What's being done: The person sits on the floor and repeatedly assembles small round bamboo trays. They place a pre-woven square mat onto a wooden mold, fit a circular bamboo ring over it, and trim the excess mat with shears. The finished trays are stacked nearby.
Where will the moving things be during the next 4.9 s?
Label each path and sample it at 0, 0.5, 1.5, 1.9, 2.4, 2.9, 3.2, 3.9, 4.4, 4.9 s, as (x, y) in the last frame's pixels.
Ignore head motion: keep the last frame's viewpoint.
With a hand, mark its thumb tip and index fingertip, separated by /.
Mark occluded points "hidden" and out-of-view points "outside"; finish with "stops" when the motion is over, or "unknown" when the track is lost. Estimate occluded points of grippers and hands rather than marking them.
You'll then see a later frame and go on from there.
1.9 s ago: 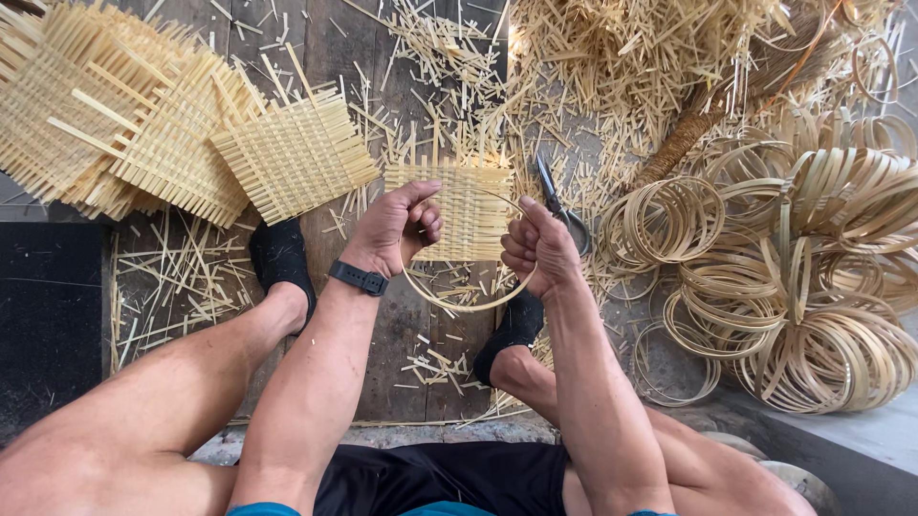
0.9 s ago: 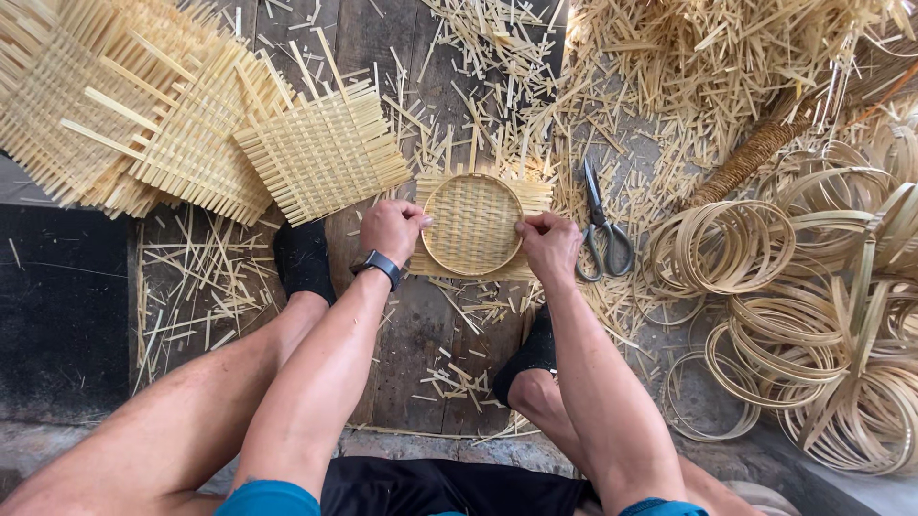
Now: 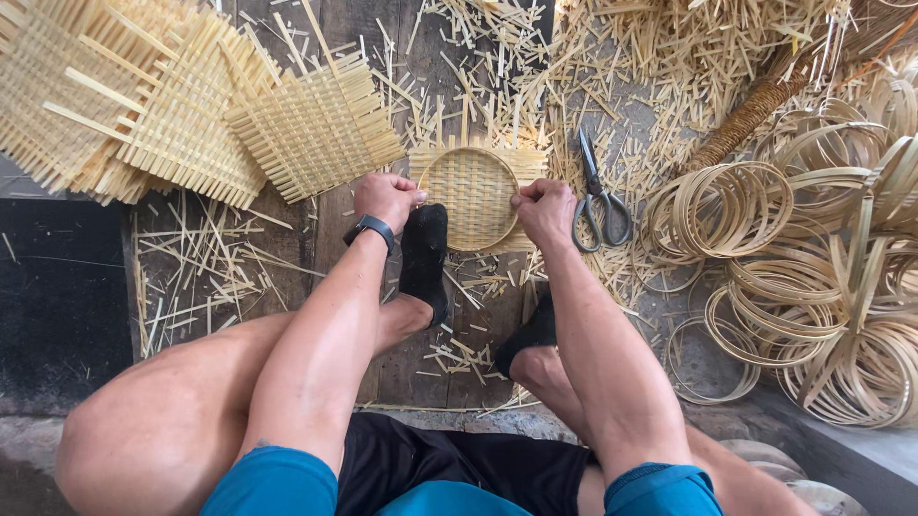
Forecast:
thin bamboo ring: (468, 199) (469, 201) (481, 200) (478, 201) (477, 195) (471, 210) (466, 209) (467, 200) (485, 198) (485, 221)
left hand: (422, 195)/(414, 193) (422, 200)/(412, 195) (483, 149)/(474, 144) (479, 149)/(473, 148) (466, 147)/(464, 152) (465, 157)/(457, 159) (460, 157)/(454, 158) (424, 182)/(417, 187) (473, 184)/(462, 168) (472, 275)/(473, 275)
right hand: (516, 199)/(522, 195) (514, 199)/(518, 195) (471, 240)/(462, 257) (474, 246)/(465, 258) (498, 182)/(504, 168) (487, 162)/(485, 164) (486, 141)/(487, 172) (429, 149)/(453, 159) (681, 166)/(686, 161) (579, 261)/(590, 239)

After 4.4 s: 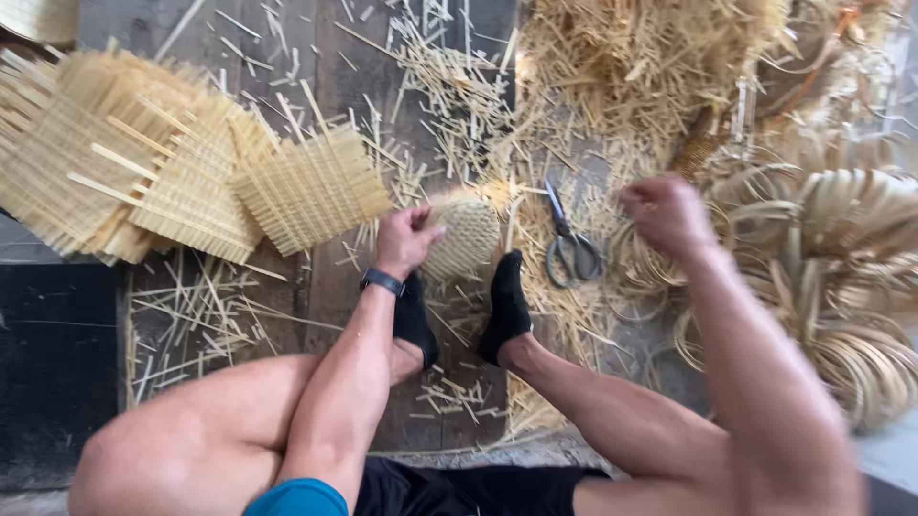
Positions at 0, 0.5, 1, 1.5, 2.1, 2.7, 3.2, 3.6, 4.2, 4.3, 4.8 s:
thin bamboo ring: (458, 238) (458, 258) (449, 254) (465, 237) (461, 218) (473, 236) (477, 236) (472, 237) (474, 250) (468, 247) (465, 243)
round wooden mold: hidden (458, 261) (447, 256) (466, 241) (465, 219) (477, 237) (479, 238) (475, 240) (476, 252) (470, 248) (468, 243)
metal shears: (565, 235) (565, 235) (565, 235) (550, 231) (552, 280) (540, 256) (527, 246) (532, 248) (522, 241) (523, 244) (523, 250)
left hand: (445, 227)/(435, 213) (451, 309)/(452, 308) (384, 276)/(379, 275) (485, 270)/(438, 229) (490, 242)/(453, 196) (482, 267)/(477, 219) (501, 260)/(472, 216) (485, 269)/(483, 217) (467, 285)/(489, 226) (451, 277)/(486, 221) (466, 269)/(467, 218)
right hand: (620, 196)/(626, 192) (544, 287)/(553, 266) (436, 283)/(440, 226) (535, 247)/(550, 238) (546, 296)/(566, 294) (542, 270)/(564, 263) (525, 265)/(551, 253) (537, 266)/(562, 252) (534, 257)/(553, 244) (533, 256)/(550, 248) (539, 263)/(549, 260)

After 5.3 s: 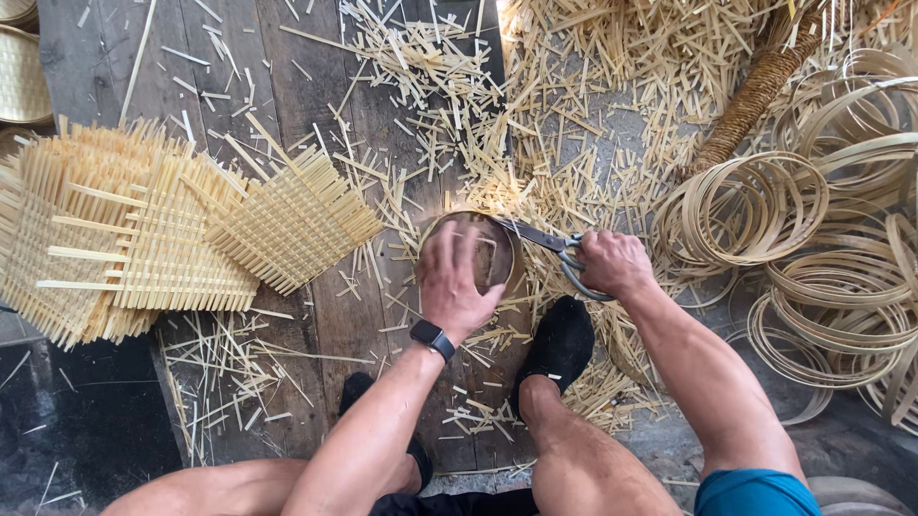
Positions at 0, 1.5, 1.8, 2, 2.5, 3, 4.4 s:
thin bamboo ring: (469, 258) (468, 257) (468, 260) (483, 264) (496, 263) (491, 271) (501, 259)
round wooden mold: (472, 258) (471, 257) (468, 263) (482, 272) (495, 275) (491, 274) (504, 280)
metal shears: (559, 247) (569, 237) (593, 230) (599, 235) stops
left hand: (496, 290)/(468, 229) (483, 288)/(464, 229) (443, 231)/(429, 227) (461, 235)/(457, 226) (486, 230)/(479, 223) (455, 270)/(440, 264) (512, 276)/(490, 246)
right hand: (575, 255)/(592, 251) (586, 253)/(603, 257) (589, 267)/(622, 241) (541, 256)/(555, 229) (530, 238)/(532, 232) (532, 265)/(533, 267) (493, 287)/(521, 259)

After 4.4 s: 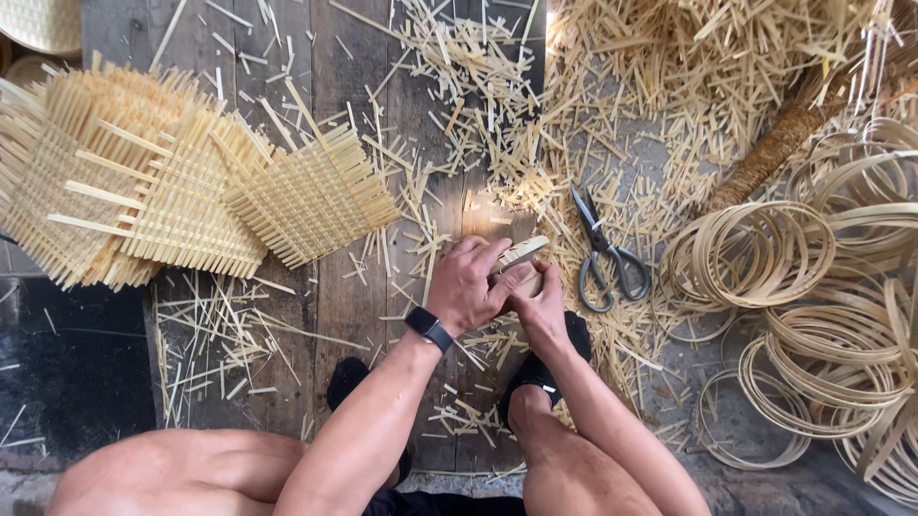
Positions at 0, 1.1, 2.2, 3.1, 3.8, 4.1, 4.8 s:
thin bamboo ring: (514, 258) (465, 258) hidden hidden hidden hidden hidden
woven bamboo mat: (518, 254) (465, 258) hidden hidden hidden hidden hidden
round wooden mold: (514, 278) (527, 292) (503, 288) (474, 274) hidden hidden hidden
woven bamboo mat: (311, 196) (311, 196) (311, 196) (344, 193) (481, 270) (480, 272) (493, 258)
left hand: (525, 271)/(505, 243) (450, 211)/(438, 247) (474, 264)/(481, 277) (315, 228)/(323, 221) (428, 282)/(421, 274) (430, 281)/(425, 273) (475, 310)/(476, 311)
right hand: (501, 284)/(529, 264) (543, 312)/(544, 278) (556, 287)/(531, 265) (533, 280)/(518, 288) (521, 277)/(527, 260) (518, 278)/(526, 265) (531, 266)/(542, 257)

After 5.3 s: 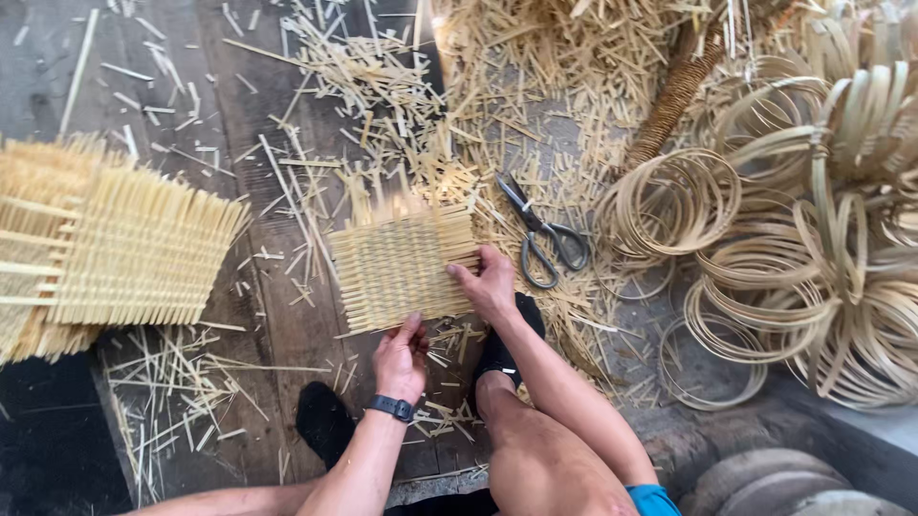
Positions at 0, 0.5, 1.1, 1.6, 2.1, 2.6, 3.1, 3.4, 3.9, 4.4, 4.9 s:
woven bamboo mat: (404, 268) (398, 272) (425, 261) (440, 264) stops
thin bamboo ring: hidden hidden hidden hidden (818, 228) (717, 279) (677, 303) (686, 316) (655, 410) (536, 441) (543, 395)
left hand: (413, 319)/(407, 320) (417, 320)/(412, 323) (422, 313)/(418, 314) (458, 338)/(453, 333) (485, 348)/(484, 346) (524, 340)/(523, 338) (533, 318)/(532, 314) (540, 315)/(538, 310) (625, 348)/(627, 315) (448, 227)/(538, 290) (463, 223)/(515, 281)
right hand: (449, 268)/(461, 259) (450, 269)/(460, 259) (522, 235)/(534, 229) (755, 220)/(770, 217) (849, 229)/(869, 223) (689, 296)/(687, 294) (690, 285)/(694, 289) (707, 301)/(707, 300) (649, 339)/(690, 298) (498, 373)/(501, 358) (487, 309)/(512, 297)

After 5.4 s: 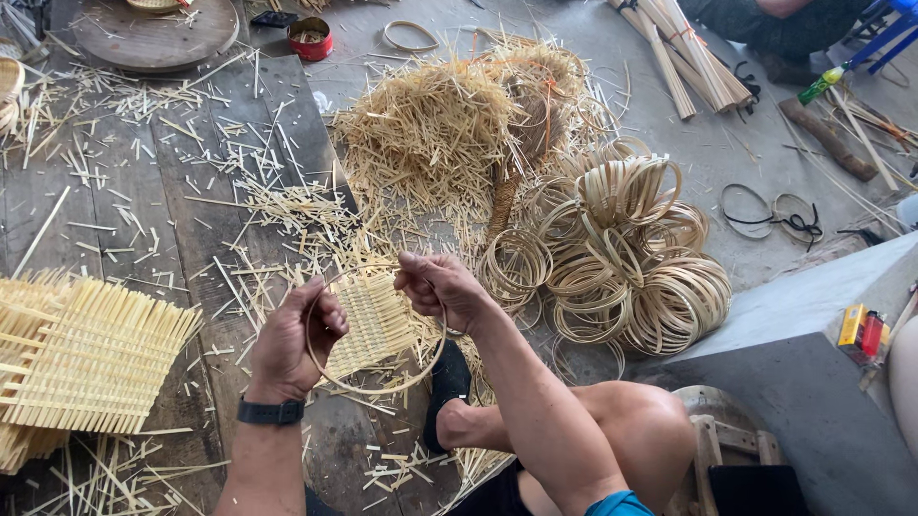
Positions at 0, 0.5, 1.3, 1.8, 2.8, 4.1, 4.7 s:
woven bamboo mat: (363, 321) (363, 321) (363, 321) (363, 321) (363, 321) (314, 325) (310, 318)
thin bamboo ring: (376, 330) (369, 338) (345, 347) (336, 343) (338, 352) (343, 345) (341, 344)
left hand: (311, 281)/(315, 298) (306, 298)/(303, 326) (300, 362)/(298, 365) (299, 359)/(291, 361) (300, 372)/(294, 375) (319, 305)/(318, 308) (320, 308)/(320, 310)
right hand: (409, 251)/(403, 281) (395, 271)/(413, 298) (379, 326)/(384, 316) (371, 321)/(374, 312) (372, 330)/(377, 322) (352, 379)/(360, 397) (351, 371)/(367, 389)

